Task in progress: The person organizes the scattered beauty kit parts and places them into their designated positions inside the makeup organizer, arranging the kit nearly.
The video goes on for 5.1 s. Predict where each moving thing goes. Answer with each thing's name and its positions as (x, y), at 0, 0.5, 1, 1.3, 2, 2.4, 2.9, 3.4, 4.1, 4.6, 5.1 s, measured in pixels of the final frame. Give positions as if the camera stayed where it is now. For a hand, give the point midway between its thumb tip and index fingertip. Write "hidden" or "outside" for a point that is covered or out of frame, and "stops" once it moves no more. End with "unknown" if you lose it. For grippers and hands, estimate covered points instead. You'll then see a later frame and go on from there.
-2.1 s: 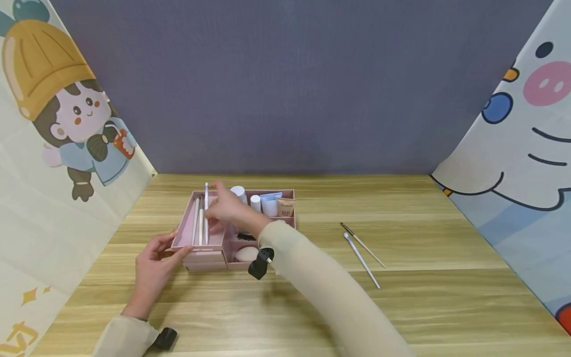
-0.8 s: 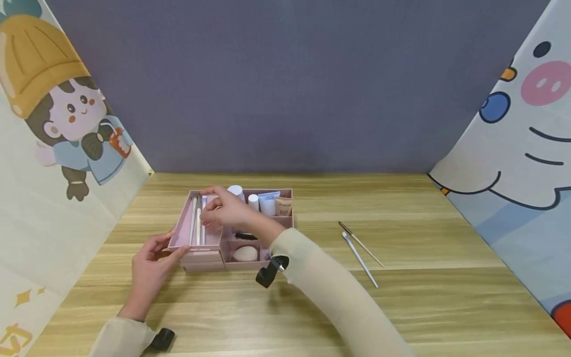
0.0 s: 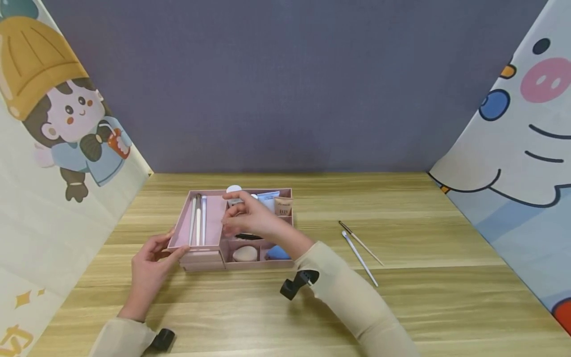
lavender brush with white tip: (360, 258) (360, 258) (360, 258) (360, 258) (360, 258) (360, 258) (360, 258) (361, 259) (361, 261) (352, 261) (338, 256)
right hand: (224, 209) (258, 212) (288, 216) (303, 218) (339, 224) (352, 234) (356, 248) (359, 250) (355, 253) (348, 250) (335, 246)

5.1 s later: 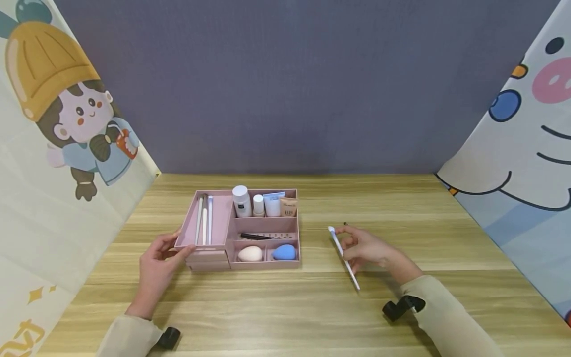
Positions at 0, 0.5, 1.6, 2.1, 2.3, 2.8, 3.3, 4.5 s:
lavender brush with white tip: (344, 258) (328, 251) (292, 235) (276, 232) (268, 231) (249, 225) (235, 219) (215, 211)
right hand: (341, 248) (329, 239) (295, 224) (277, 220) (269, 219) (250, 212) (234, 206) (214, 200)

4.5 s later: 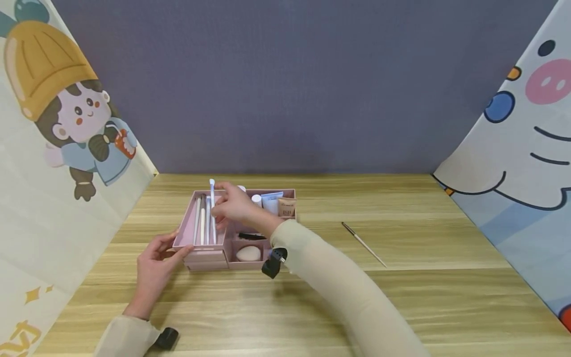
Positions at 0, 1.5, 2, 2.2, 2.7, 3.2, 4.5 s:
right hand: (212, 200) (219, 207) (243, 215) (253, 220) (277, 227) (307, 230) (360, 236)

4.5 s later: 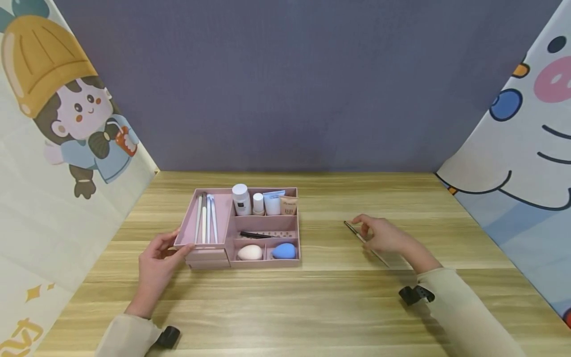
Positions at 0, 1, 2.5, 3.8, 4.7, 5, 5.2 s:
cream brush with dark tip: (366, 243) (365, 244) (347, 237) (324, 223) (292, 214) (277, 212) (268, 211)
right hand: (362, 236) (361, 239) (349, 232) (328, 216) (294, 206) (279, 204) (270, 202)

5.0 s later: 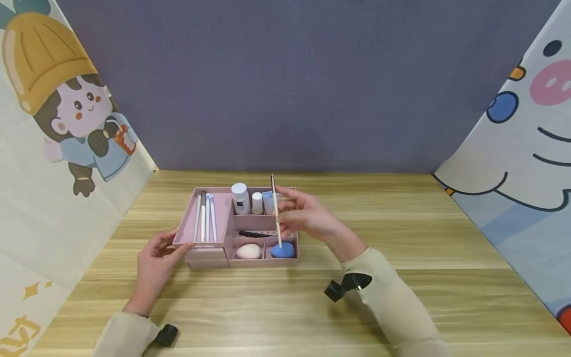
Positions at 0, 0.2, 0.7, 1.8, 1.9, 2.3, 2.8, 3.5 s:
cream brush with dark tip: (277, 211) (267, 209) (243, 210) (218, 209) (218, 211) (221, 218) stops
right hand: (278, 203) (269, 201) (244, 202) (217, 205) (217, 207) (219, 208) (224, 207) (276, 215)

